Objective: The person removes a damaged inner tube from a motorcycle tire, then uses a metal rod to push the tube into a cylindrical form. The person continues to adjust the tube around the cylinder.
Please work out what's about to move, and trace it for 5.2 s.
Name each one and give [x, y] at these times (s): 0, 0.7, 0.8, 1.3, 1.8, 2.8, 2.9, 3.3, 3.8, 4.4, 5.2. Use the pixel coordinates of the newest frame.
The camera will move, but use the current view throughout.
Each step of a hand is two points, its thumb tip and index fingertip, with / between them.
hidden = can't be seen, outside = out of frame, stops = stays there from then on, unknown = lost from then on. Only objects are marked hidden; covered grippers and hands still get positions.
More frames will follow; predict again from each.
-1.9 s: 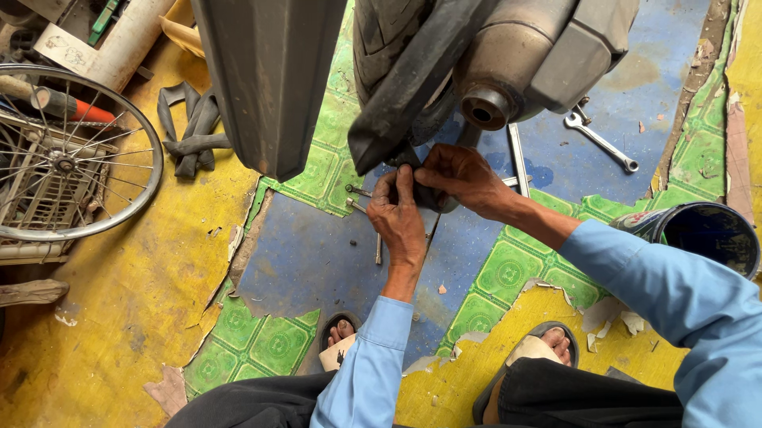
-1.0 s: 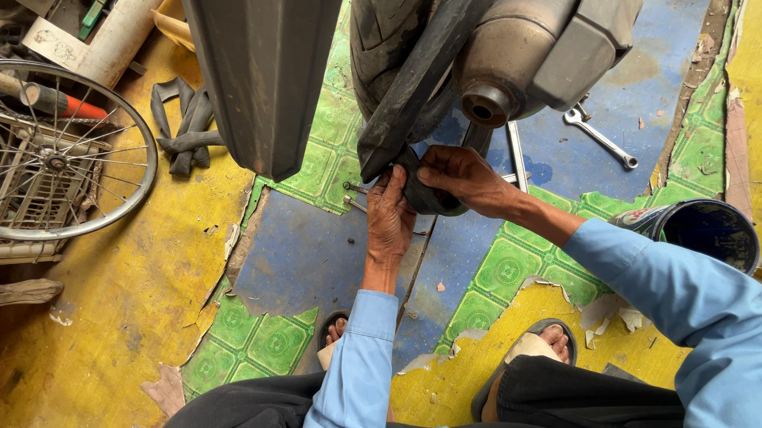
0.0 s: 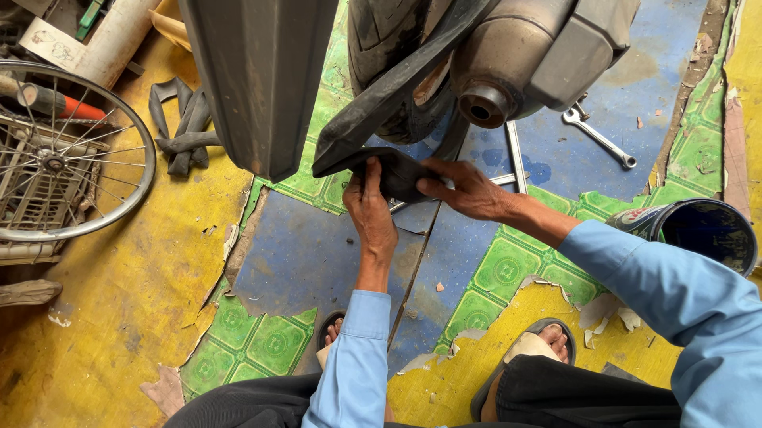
black rubber motorcycle inner tube: [381, 160] [385, 162] [386, 161] [382, 164] [389, 167] [386, 170] [387, 170] [389, 169] [386, 167] [386, 161] [396, 164]
left hand: [373, 163]/[389, 164] [383, 162]/[389, 158] [405, 170]/[402, 161] [387, 163]/[388, 161] [386, 163]/[390, 160] [387, 167]/[391, 165] [380, 164]/[387, 165] [383, 165]/[388, 164] [393, 169]/[393, 164] [388, 164]/[397, 159] [382, 158]/[401, 161]
right hand: [420, 184]/[416, 171] [425, 180]/[428, 179] [428, 177]/[430, 173] [429, 191]/[419, 180] [446, 198]/[428, 187] [424, 180]/[421, 183] [424, 184]/[420, 185] [419, 180]/[423, 187] [416, 179]/[417, 179] [410, 169]/[419, 174] [416, 153]/[419, 170]

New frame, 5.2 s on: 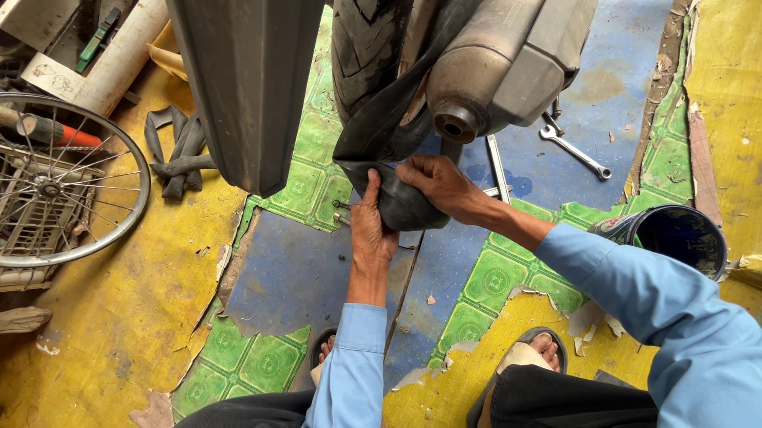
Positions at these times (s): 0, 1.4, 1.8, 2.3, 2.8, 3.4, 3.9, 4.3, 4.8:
black rubber motorcycle inner tube: [383, 181] [379, 182] [378, 185] [384, 186] [382, 184] [374, 201] [377, 194] [413, 195] [419, 208]
left hand: [369, 175]/[387, 178] [363, 174]/[375, 178] [367, 178]/[380, 188] [365, 179]/[393, 196] [365, 184]/[389, 184] [412, 228]/[410, 222] [405, 216]/[404, 211] [441, 248]/[431, 223] [444, 237]/[438, 220]
right hand: [401, 169]/[405, 186] [426, 209]/[405, 193] [412, 214]/[402, 203] [406, 178]/[410, 196] [410, 185]/[411, 188] [433, 232]/[422, 225] [438, 227]/[435, 224] [434, 213]/[417, 174] [419, 157]/[417, 154]

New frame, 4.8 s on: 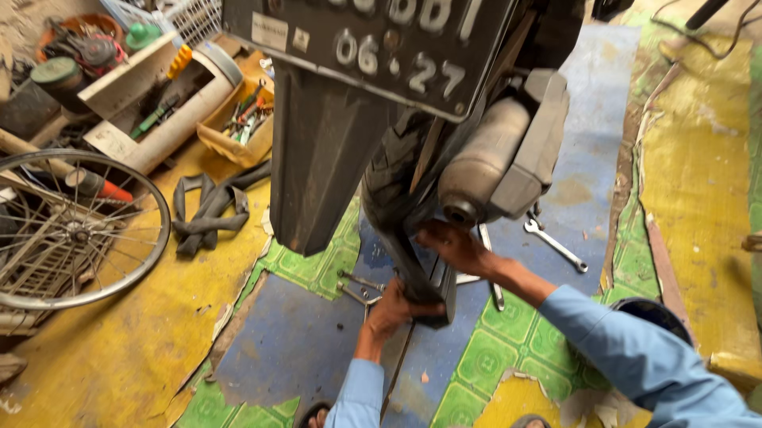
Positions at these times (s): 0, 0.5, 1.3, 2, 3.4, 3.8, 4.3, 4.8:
black rubber motorcycle inner tube: [419, 283] [414, 266] [399, 268] [399, 272] [387, 274] [400, 260] [390, 250] [381, 271]
left hand: [441, 311]/[435, 295] [410, 251]/[407, 246] [394, 257]/[395, 254] [392, 260]/[394, 261] [413, 274]/[396, 267] [426, 263]/[408, 253] [408, 227]/[376, 208] [401, 182]/[375, 146]
right hand: [422, 238]/[419, 235] [453, 249]/[442, 267] [421, 295]/[428, 280] [423, 291]/[425, 277] [434, 276]/[427, 260] [427, 263]/[416, 238] [417, 239]/[414, 223] [429, 229]/[420, 212]

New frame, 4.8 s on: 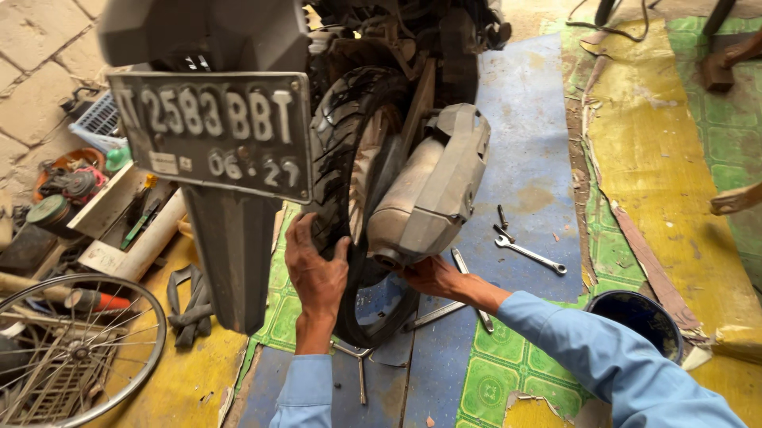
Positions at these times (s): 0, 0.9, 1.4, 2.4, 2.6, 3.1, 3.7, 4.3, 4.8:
black rubber motorcycle inner tube: [363, 321] [384, 315] [385, 313] [372, 314] [371, 318] [371, 320] [375, 318] [381, 317] [375, 323]
left hand: [346, 238]/[312, 213] [359, 248]/[322, 224] [372, 241]/[343, 235] [378, 245]/[357, 241] [372, 246]/[346, 236] [371, 247]/[341, 236] [375, 247]/[345, 238] [365, 247]/[338, 239] [351, 251]/[309, 226]
right hand: [401, 269]/[387, 255] [385, 287]/[380, 274] [387, 288]/[388, 281] [398, 279]/[406, 285] [391, 277]/[403, 283] [390, 277]/[393, 280] [389, 276]/[391, 275] [387, 279]/[383, 276] [396, 285]/[392, 264]

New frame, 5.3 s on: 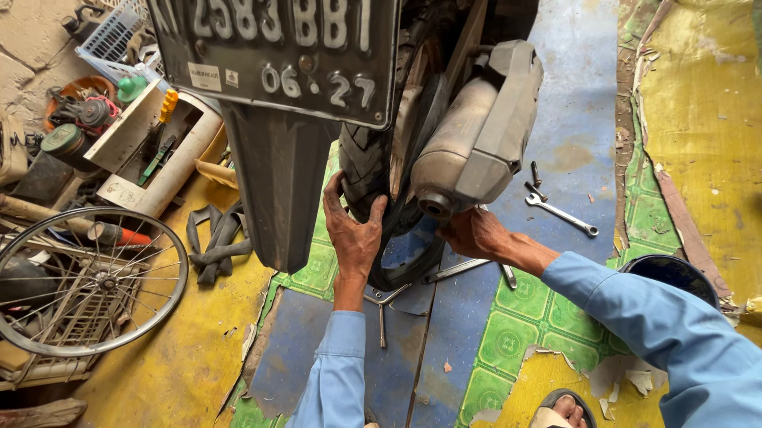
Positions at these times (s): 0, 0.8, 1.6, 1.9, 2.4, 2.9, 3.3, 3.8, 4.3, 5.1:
black rubber motorcycle inner tube: [399, 273] [375, 262] [388, 260] [383, 256] [390, 233] [383, 229] [385, 231] [385, 228] [388, 227] [352, 242]
left hand: [385, 197]/[342, 171] [346, 222]/[367, 232] [381, 239]/[409, 235] [370, 185]/[391, 194] [349, 219]/[391, 229] [370, 212]/[374, 226] [361, 215]/[377, 230] [380, 228]/[393, 235] [367, 219]/[384, 224] [349, 243]/[361, 251]
right hand: [443, 233]/[447, 228] [401, 266]/[400, 253] [400, 325]/[404, 298] [414, 320]/[421, 313] [417, 239]/[405, 261] [421, 261]/[418, 252] [427, 247]/[427, 246] [415, 241]/[415, 244] [414, 230]/[414, 247] [387, 252]/[385, 258]

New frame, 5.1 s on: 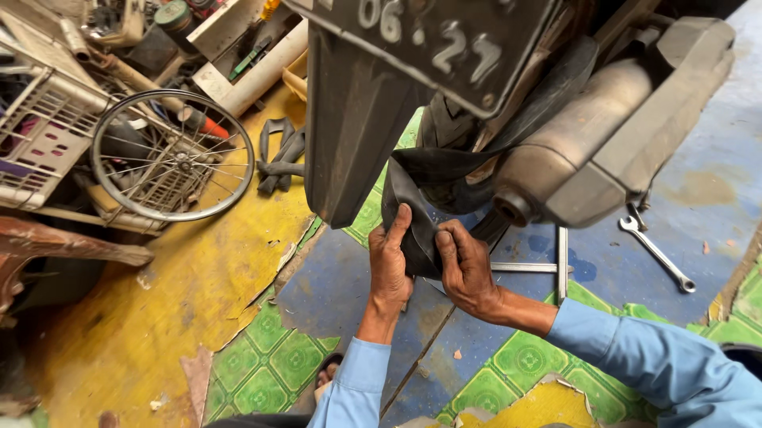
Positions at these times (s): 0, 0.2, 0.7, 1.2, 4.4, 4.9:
black rubber motorcycle inner tube: [407, 208] [410, 210] [441, 216] [453, 220] [534, 213] [499, 232]
left hand: [403, 210]/[413, 220] [398, 195]/[411, 201] [422, 188]/[436, 201] [453, 195]/[459, 203] [516, 237]/[529, 199] [496, 242]/[522, 217]
right hand: [439, 230]/[435, 235] [449, 242]/[442, 235] [471, 244]/[470, 241] [499, 252]/[507, 231] outside outside

